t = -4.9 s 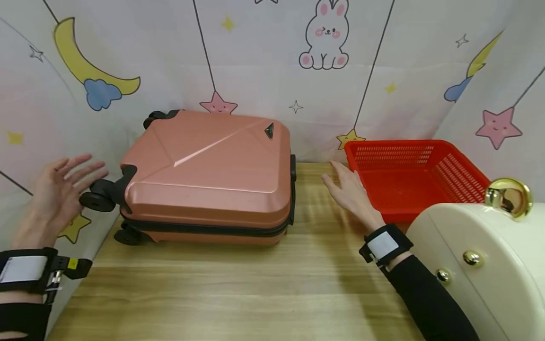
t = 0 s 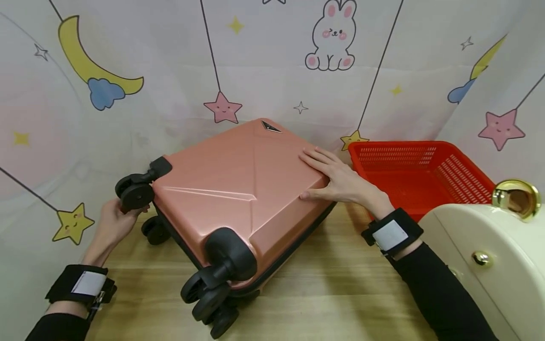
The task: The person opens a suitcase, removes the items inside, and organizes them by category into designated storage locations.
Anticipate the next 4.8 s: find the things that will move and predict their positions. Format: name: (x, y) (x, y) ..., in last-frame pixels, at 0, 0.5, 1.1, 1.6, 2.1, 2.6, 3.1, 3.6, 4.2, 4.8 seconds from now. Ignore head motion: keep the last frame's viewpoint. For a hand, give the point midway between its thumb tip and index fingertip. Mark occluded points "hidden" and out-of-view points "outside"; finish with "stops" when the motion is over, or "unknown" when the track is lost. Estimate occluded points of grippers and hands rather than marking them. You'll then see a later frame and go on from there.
left hand: (145, 203) (147, 225) (183, 277) (209, 308) unknown

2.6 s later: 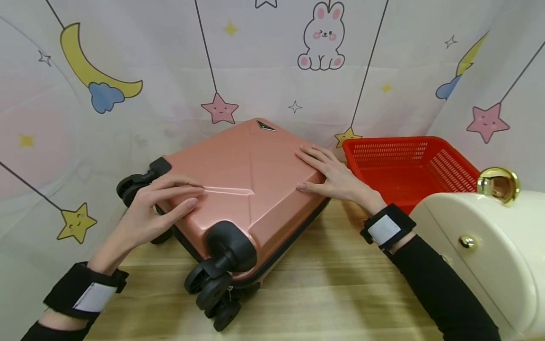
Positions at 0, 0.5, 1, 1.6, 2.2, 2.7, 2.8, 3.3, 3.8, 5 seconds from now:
left hand: (195, 197) (213, 171) (215, 166) stops
right hand: (292, 169) (302, 207) (243, 308) (236, 305) (230, 299) (230, 300) (230, 299) (229, 315) (239, 296) (248, 296)

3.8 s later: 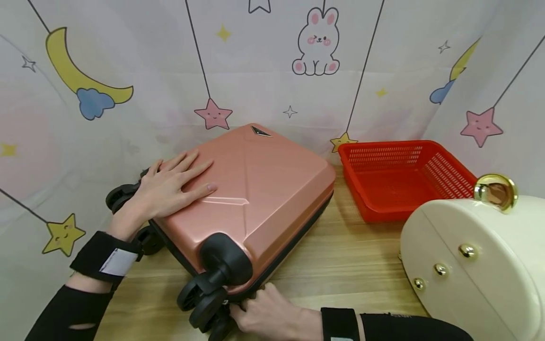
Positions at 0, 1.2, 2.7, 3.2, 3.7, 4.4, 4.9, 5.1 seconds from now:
pink hard-shell suitcase: (239, 207) (239, 208) (238, 208) (235, 208) (228, 206) (222, 196) stops
left hand: (209, 175) (209, 175) (230, 261) (209, 264) (162, 251) (136, 222) (234, 200) (254, 198)
right hand: (235, 309) (244, 310) (291, 261) (309, 245) (326, 229) (319, 237) (315, 233) (311, 233)

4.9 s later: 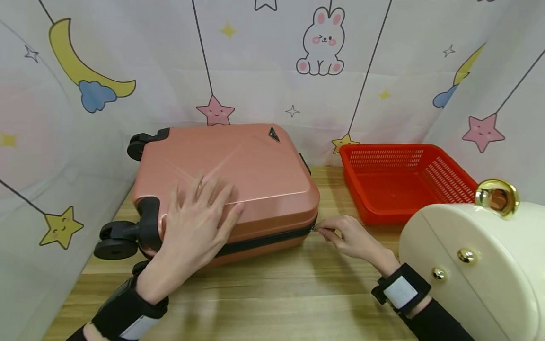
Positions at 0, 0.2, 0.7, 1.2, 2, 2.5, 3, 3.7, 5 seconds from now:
left hand: (235, 197) (254, 196) (255, 194) (236, 198) (289, 223) (285, 226) (283, 235) (284, 232) (287, 224)
right hand: (314, 233) (310, 232) (307, 241) (291, 264) (294, 265) (310, 240) (308, 233) (308, 250) (308, 240)

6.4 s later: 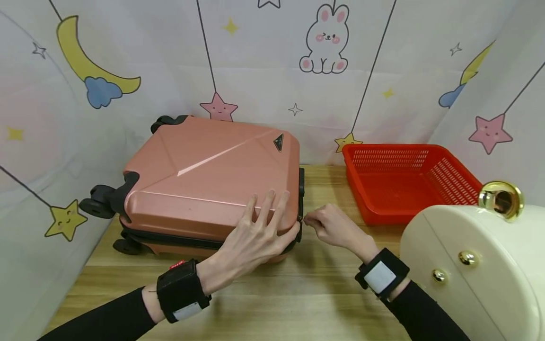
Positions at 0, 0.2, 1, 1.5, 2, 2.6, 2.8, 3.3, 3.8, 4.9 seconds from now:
left hand: (286, 224) (285, 225) (284, 224) (277, 226) (280, 219) (278, 218) (279, 219) (277, 218) (276, 220) (271, 213)
right hand: (301, 225) (300, 218) (296, 223) (296, 235) (297, 223) (298, 236) (297, 235) (295, 228) (294, 244) (289, 238)

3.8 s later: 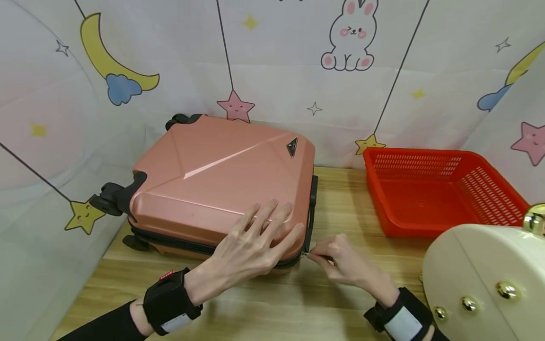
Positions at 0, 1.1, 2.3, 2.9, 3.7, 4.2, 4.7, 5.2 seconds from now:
right hand: (307, 253) (302, 246) (306, 232) (306, 232) (311, 226) (311, 246) (311, 223) (310, 244)

